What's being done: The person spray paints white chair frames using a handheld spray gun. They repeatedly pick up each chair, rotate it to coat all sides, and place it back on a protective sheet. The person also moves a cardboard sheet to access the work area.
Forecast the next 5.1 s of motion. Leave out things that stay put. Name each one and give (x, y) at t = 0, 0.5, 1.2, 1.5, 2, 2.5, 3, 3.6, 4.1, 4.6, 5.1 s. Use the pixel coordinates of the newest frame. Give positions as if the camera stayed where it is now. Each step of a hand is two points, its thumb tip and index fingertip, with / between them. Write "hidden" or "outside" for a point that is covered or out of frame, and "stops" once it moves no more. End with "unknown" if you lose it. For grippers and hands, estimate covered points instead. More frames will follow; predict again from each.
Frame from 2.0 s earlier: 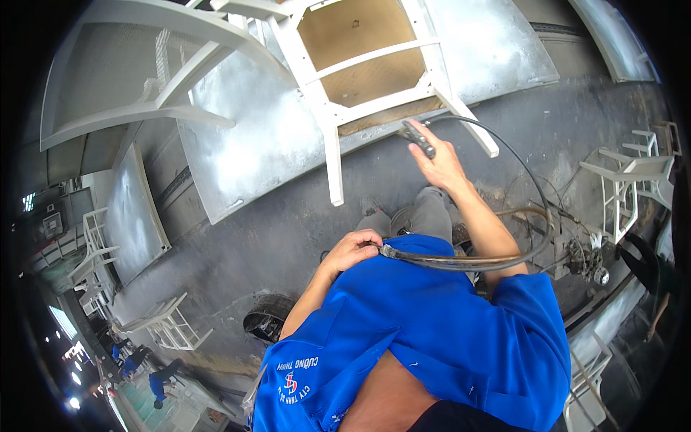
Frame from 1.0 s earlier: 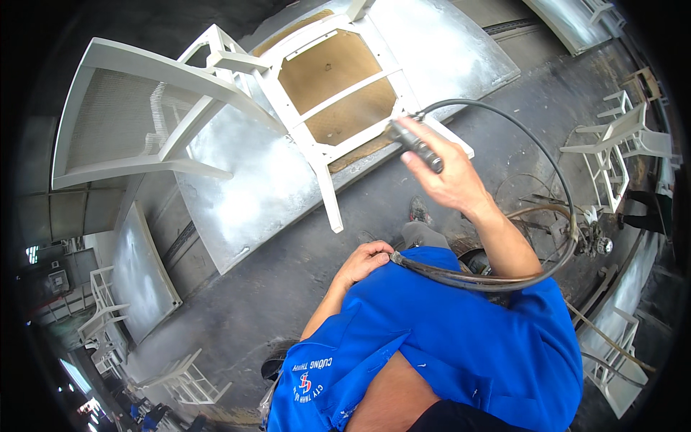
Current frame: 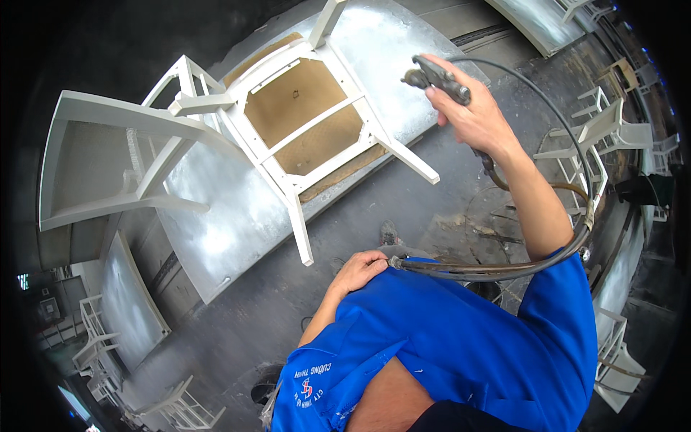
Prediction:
metal spray gun: (435, 79) (462, 128) (287, 223) (243, 231) (242, 214) (193, 185) (236, 239) (224, 228) (322, 225) (319, 199) (270, 131)
black spray hose: (502, 271) (515, 271) (403, 336) (327, 356) (288, 349) (251, 349) (281, 356) (312, 360) (393, 331) (401, 323) (378, 292)
left hand: (386, 261)/(387, 262) (393, 260)/(391, 260) (311, 298)/(318, 292) (269, 318)/(278, 313) (244, 323)/(260, 319) (236, 321)/(254, 318) (246, 325)/(257, 320) (272, 320)/(282, 315) (318, 320)/(320, 314) (319, 317)/(324, 311) (308, 294)/(315, 290)
right hand: (430, 96)/(423, 63) (458, 144)/(451, 113) (288, 239)/(275, 201) (242, 241)/(236, 215) (240, 221)/(238, 199) (195, 195)/(186, 172) (235, 245)/(232, 221) (224, 238)/(214, 208) (316, 235)/(314, 208) (315, 211)/(310, 181) (264, 149)/(262, 118)

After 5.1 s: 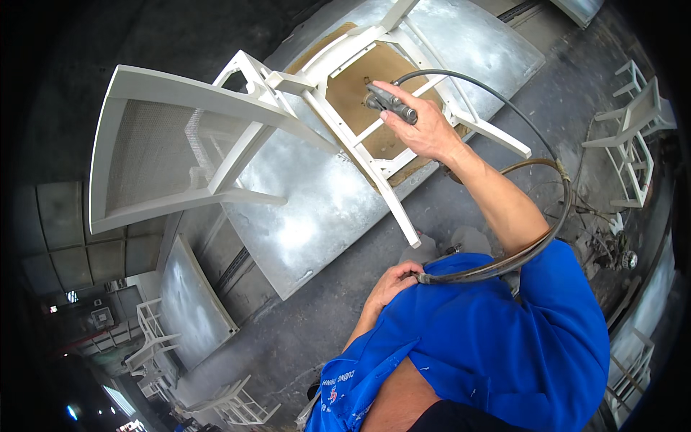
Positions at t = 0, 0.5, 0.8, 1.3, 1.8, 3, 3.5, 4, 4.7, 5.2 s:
white cane-back chair frame: (362, 108) (362, 108) (362, 108) (362, 108) (362, 108) (362, 108) (362, 108) (362, 108) (362, 108) (385, 91)
metal spray gun: (389, 103) (430, 69) (421, 70) (461, 108) (520, 118) (491, 184) (474, 197) (542, 198) (581, 182) (559, 68)
black spray hose: (502, 266) (542, 227) (557, 204) (571, 200) (614, 214) (597, 231) (579, 241) (604, 286) (573, 142) (560, 86)
left hand: (417, 279)/(423, 274) (453, 254)/(456, 252) (476, 247)/(477, 244) (507, 231)/(503, 222) (571, 236)/(570, 229) (587, 252)/(588, 240) (566, 262)/(567, 248) (587, 288)/(590, 283) (322, 74)/(300, 60) (278, 87)/(279, 83)
right hand: (385, 120)/(377, 90) (424, 77)/(416, 52) (420, 81)/(405, 57) (461, 117)/(446, 93) (517, 131)/(504, 102) (488, 193)/(481, 167) (472, 206)/(464, 180) (535, 206)/(541, 183) (561, 37)/(545, 13) outside

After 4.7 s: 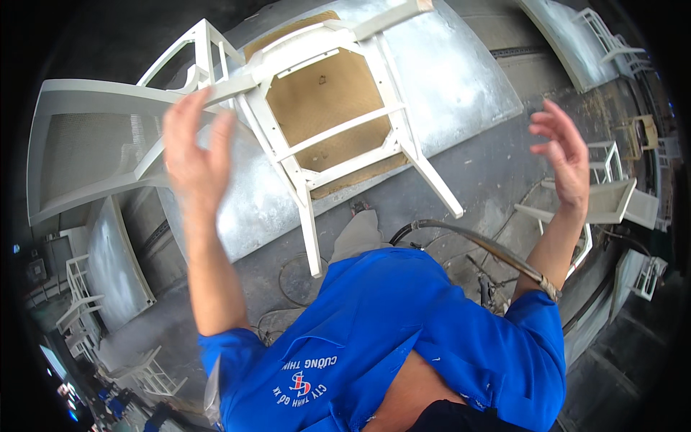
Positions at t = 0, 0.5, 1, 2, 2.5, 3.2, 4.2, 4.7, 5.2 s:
white cane-back chair frame: (329, 119) (333, 103) (331, 84) (370, 49) outside outside outside stops
white cane-back chair frame: (135, 135) (135, 135) (135, 135) (135, 135) (135, 135) (135, 135) (135, 135) (135, 135) (145, 118)
metal spray gun: (486, 292) (523, 171) (480, 114) hidden hidden hidden (416, 129) (389, 123) (277, 46)
black spray hose: (497, 251) (513, 192) (493, 163) (572, 252) (609, 196) hidden (507, 116) (463, 155) (416, 194)
left hand: (240, 118)/(221, 94) (209, 97)/(214, 87) (208, 114)/(213, 104) (239, 43)/(231, 52) outside (484, 9)/outside (478, 158)/(465, 163) (389, 192)/(388, 181) (65, 98)/(48, 122)
right hand: (547, 143)/(545, 104) (476, 39)/(464, 27) (400, 16)/(390, 24) (529, 181)/(520, 131) (599, 133)/(603, 104) (580, 133)/(578, 114) (425, 150)/(433, 133) (378, 133)/(382, 126) (268, 57)/(273, 20)

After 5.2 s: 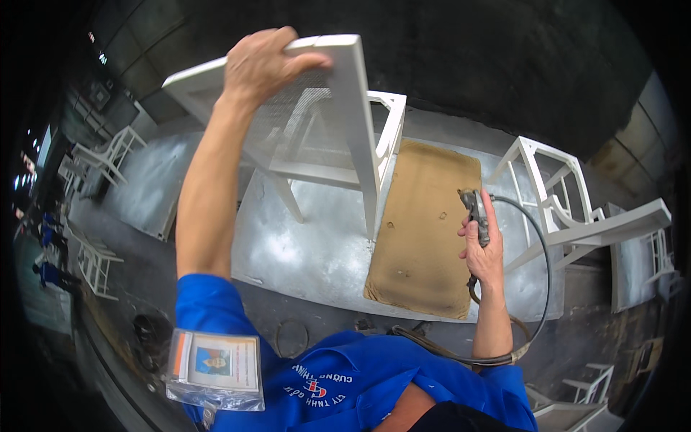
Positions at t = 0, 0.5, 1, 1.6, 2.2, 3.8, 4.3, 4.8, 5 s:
white cane-back chair frame: (318, 135) (334, 168) (314, 181) (305, 189) (296, 211) (351, 182) (352, 176) (353, 169) (360, 161)
metal spray gun: (476, 214) (456, 197) (397, 166) (408, 180) (368, 197) (472, 295) (295, 203) (320, 208) (305, 205)
black spray hose: (486, 361) (462, 345) (435, 307) (438, 329) (464, 307) (482, 382) (320, 328) (301, 337) (309, 333)
left hand: (326, 66)/(285, 51) (267, 122)/(235, 82) (255, 143)/(219, 108) (229, 163)/(205, 134) (192, 259)/(172, 254) (468, 83)/(465, 57) unknown
right hand: (468, 218)/(484, 190) (444, 203)/(462, 177) (385, 169)/(397, 148) (394, 184)/(411, 159) (360, 206)/(356, 176) (468, 306)/(485, 283) (283, 207)/(299, 186) (307, 207)/(331, 191) (292, 206)/(312, 185)

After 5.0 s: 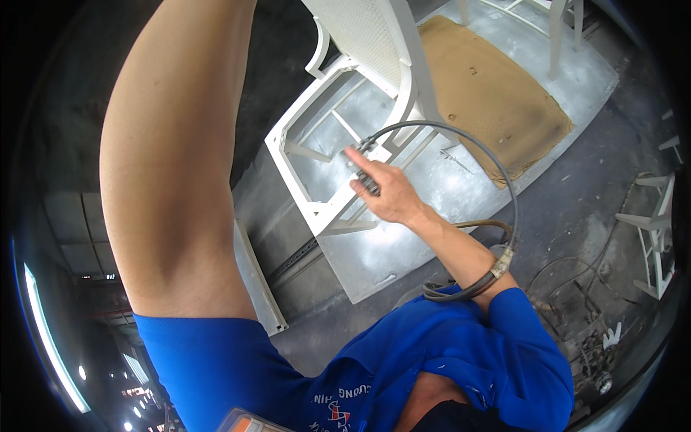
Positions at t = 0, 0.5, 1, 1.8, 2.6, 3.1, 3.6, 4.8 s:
white cane-back chair frame: (362, 97) (403, 71) (347, 102) (309, 129) (514, 93) (516, 99) (499, 80) (510, 99)
metal spray gun: (361, 171) (504, 156) (553, 106) hidden hidden hidden (621, 62) (636, 179)
black spray hose: (484, 282) (602, 239) (634, 175) (544, 172) hidden (666, 140) (635, 90) hidden
left hand: outside (408, 0)/outside (366, 172)/(357, 178) (97, 157)/(111, 156) (319, 24)/(326, 36) (426, 56)/(412, 66) (475, 93)/(449, 98) unknown
right hand: (350, 184)/(347, 147) (502, 182)/(488, 134) (552, 128)/(533, 90) (440, 161)/(434, 141) (627, 99)/(613, 83) (608, 85)/(603, 84) (589, 7)/outside (638, 202)/(637, 165)

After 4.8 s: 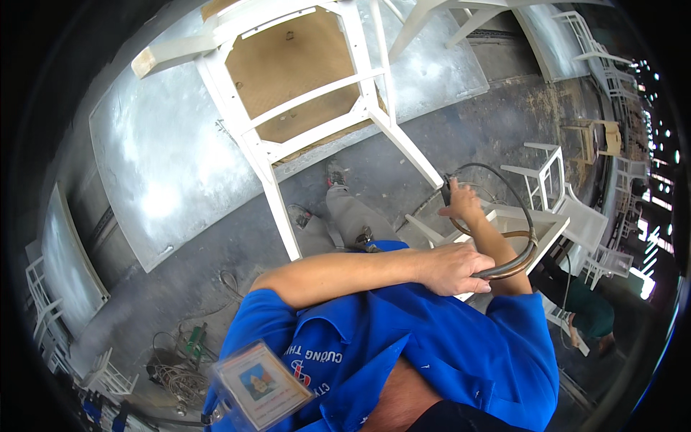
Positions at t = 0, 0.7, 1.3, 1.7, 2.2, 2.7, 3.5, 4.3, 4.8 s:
metal spray gun: (447, 191) (471, 158) (491, 179) (496, 184) (496, 190) (505, 183) (516, 147) (523, 59) (495, 109)
black spray hose: (510, 266) (505, 268) (540, 245) (541, 238) (537, 239) (540, 248) (544, 276) (555, 195) (542, 201)
left hand: (488, 291)/(477, 280) (492, 266)/(482, 257) (343, 117)/(345, 92) (337, 118)/(353, 107) (347, 104)/(352, 84) (384, 142)/(374, 129) (408, 250)/(411, 243) (498, 218)/(489, 214) (504, 213)/(497, 210)
right hand: (441, 214)/(456, 178) (467, 160)/(481, 152) (488, 182)/(495, 171) (496, 186)/(500, 180) (495, 193)/(500, 185) (509, 185)/(507, 180) (524, 152)/(527, 132) (527, 63)/(513, 41) (498, 111)/(482, 96)

